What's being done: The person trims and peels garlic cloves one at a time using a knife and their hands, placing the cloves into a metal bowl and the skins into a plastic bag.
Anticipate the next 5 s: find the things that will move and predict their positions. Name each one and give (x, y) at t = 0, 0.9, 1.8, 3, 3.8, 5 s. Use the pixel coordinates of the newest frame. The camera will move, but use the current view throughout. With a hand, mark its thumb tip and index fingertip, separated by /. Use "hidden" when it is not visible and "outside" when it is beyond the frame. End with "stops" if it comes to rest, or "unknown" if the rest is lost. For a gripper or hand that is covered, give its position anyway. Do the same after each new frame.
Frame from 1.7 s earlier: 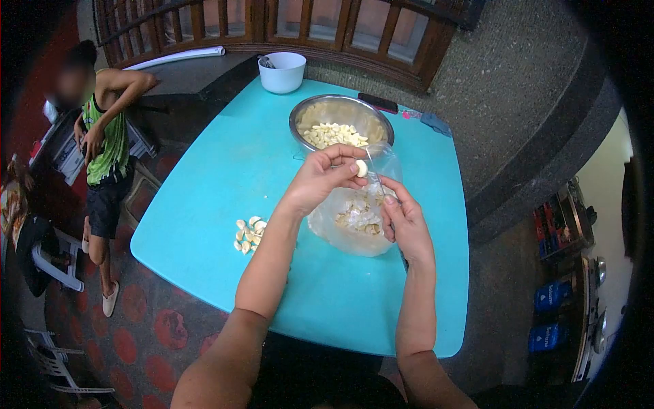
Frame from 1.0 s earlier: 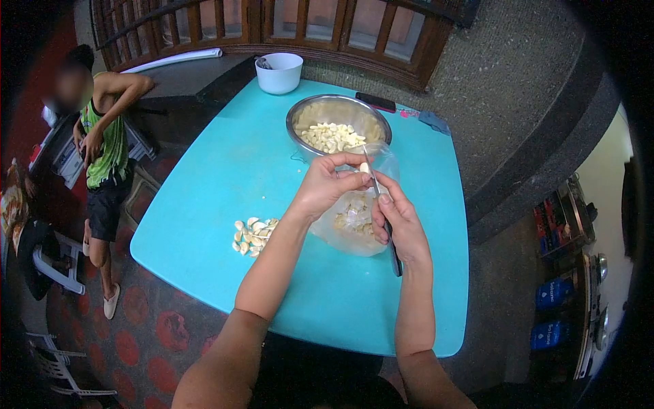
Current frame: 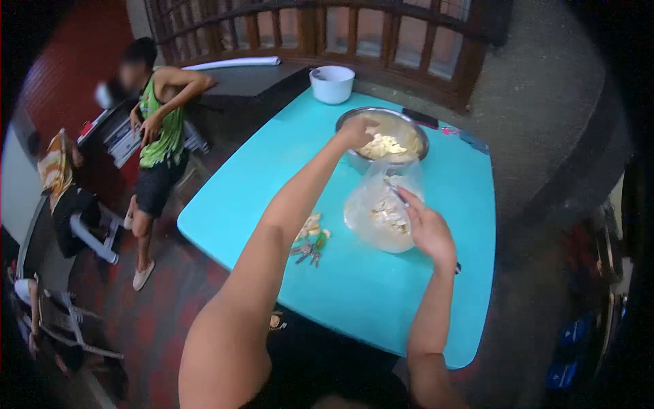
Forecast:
black-handled knife: (411, 209) (417, 202) (408, 188) (412, 193) stops
garlic clove: hidden hidden (393, 171) (391, 154) (397, 164) (392, 158)
left hand: (374, 137)/(377, 124) (293, 211)/(298, 207) (399, 174)/(396, 169) (390, 157)/(397, 150) (398, 172)/(402, 160) (386, 157)/(390, 153)
right hand: (412, 208)/(404, 192) (407, 207)/(417, 194) (407, 192)/(406, 174) (417, 182)/(412, 171) (407, 185)/(403, 168) (414, 184)/(407, 165)

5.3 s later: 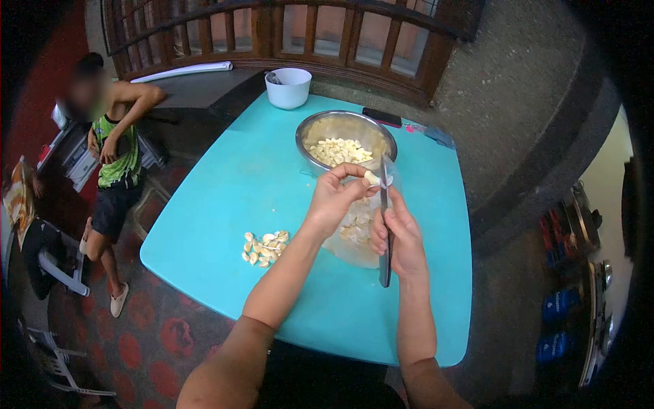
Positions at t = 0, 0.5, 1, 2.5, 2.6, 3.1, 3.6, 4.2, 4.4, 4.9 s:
garlic clove: (371, 178) (369, 182) (367, 186) (368, 187) (367, 188) (362, 180) (342, 169) (370, 188) (371, 188) (366, 184)
left hand: (366, 181)/(369, 173) (367, 183)/(369, 179) (362, 184)/(373, 175) (370, 194)/(369, 181) (369, 191)/(368, 179) (358, 180)/(360, 168) (344, 171)/(341, 159) (370, 193)/(368, 184) (371, 193)/(370, 184) (368, 189)/(366, 172)
right hand: (390, 208)/(383, 185) (385, 210)/(378, 188) (392, 208)/(378, 190) (382, 212)/(379, 189) (383, 211)/(379, 188) (391, 210)/(384, 188) (380, 215)/(374, 201) (379, 215)/(378, 188) (380, 214)/(378, 189) (389, 207)/(385, 187)

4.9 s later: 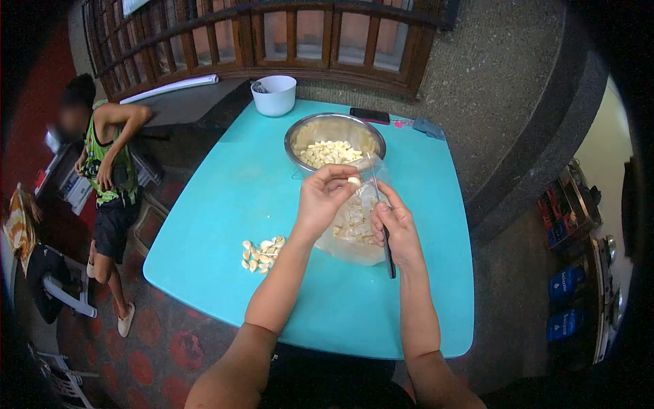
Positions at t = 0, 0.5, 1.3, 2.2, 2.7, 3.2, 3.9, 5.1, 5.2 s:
garlic clove: (354, 182) (326, 162) hidden hidden hidden hidden hidden hidden hidden
left hand: (357, 187)/(353, 171) (326, 164)/(323, 155) (292, 258)/(296, 252) (358, 195)/(359, 182) (356, 190)/(354, 184) (363, 193)/(361, 190) (366, 190)/(365, 181) (362, 195)/(361, 187) (363, 196)/(361, 188)
right hand: (379, 203)/(374, 183) (384, 204)/(381, 184) (371, 222)/(375, 220) (372, 214)/(371, 190) (369, 210)/(366, 187) (370, 207)/(367, 192) (382, 199)/(372, 190) (377, 205)/(368, 190) (377, 206)/(368, 191)

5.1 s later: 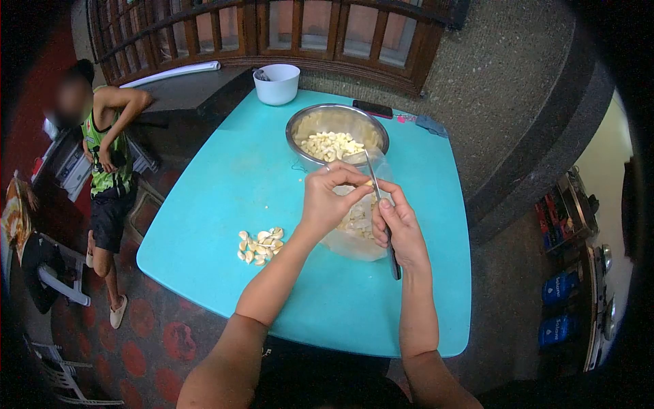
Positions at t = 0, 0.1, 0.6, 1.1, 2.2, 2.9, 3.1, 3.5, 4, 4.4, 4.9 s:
garlic clove: (369, 183) (369, 183) (362, 174) (369, 180) (363, 175) (364, 180) (366, 181) (367, 181) (368, 183) (367, 188) (346, 169)
left hand: (367, 188)/(366, 181) (368, 189)/(366, 181) (361, 176)/(365, 170) (368, 184)/(371, 177) (361, 177)/(366, 170) (364, 181)/(369, 172) (362, 182)/(369, 171) (364, 182)/(369, 172) (358, 181)/(370, 173) (360, 187)/(368, 177) (346, 172)/(346, 162)

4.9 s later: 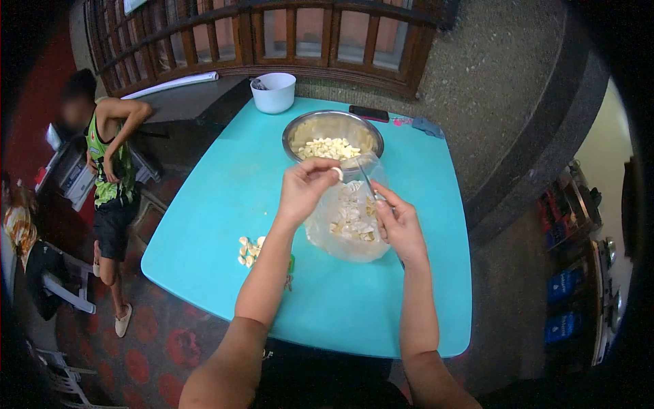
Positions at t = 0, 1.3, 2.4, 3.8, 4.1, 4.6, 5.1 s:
black-handled knife: (379, 207) (366, 214) (369, 206) (371, 211) (376, 211) (373, 213) (370, 212)
garlic clove: hidden hidden (355, 183) (359, 191) (362, 196) (360, 182) (355, 182)
left hand: (337, 176)/(338, 166) (279, 224)/(278, 219) (353, 186)/(351, 180) (354, 192)/(354, 185) (363, 196)/(363, 188) (362, 190)/(363, 176) (356, 188)/(358, 176)
right hand: (378, 203)/(372, 188) (363, 212)/(359, 206) (365, 206)/(361, 183) (370, 199)/(362, 188) (379, 195)/(373, 193) (379, 194)/(370, 190) (371, 202)/(364, 183)

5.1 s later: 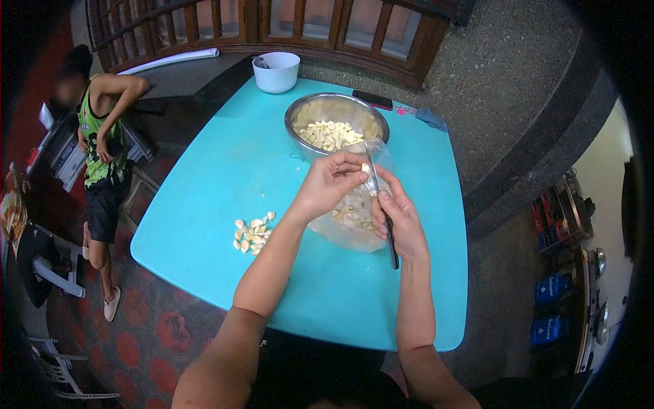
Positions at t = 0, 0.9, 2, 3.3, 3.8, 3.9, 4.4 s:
black-handled knife: (380, 201) (382, 200) (388, 201) (392, 200) (390, 200) (386, 206) (381, 217)
garlic clove: (366, 169) (364, 169) (363, 166) (372, 170) (350, 150) (343, 147) hidden
left hand: (367, 176)/(369, 163) (362, 171)/(368, 163) (357, 169)/(362, 160) (366, 176)/(365, 169) (343, 154)/(347, 147) (335, 150)/(340, 144) (324, 116)/(318, 111)
right hand: (382, 191)/(375, 171) (383, 192)/(374, 173) (391, 189)/(376, 175) (393, 189)/(383, 170) (391, 197)/(383, 179) (386, 205)/(379, 190) (379, 217)/(373, 201)

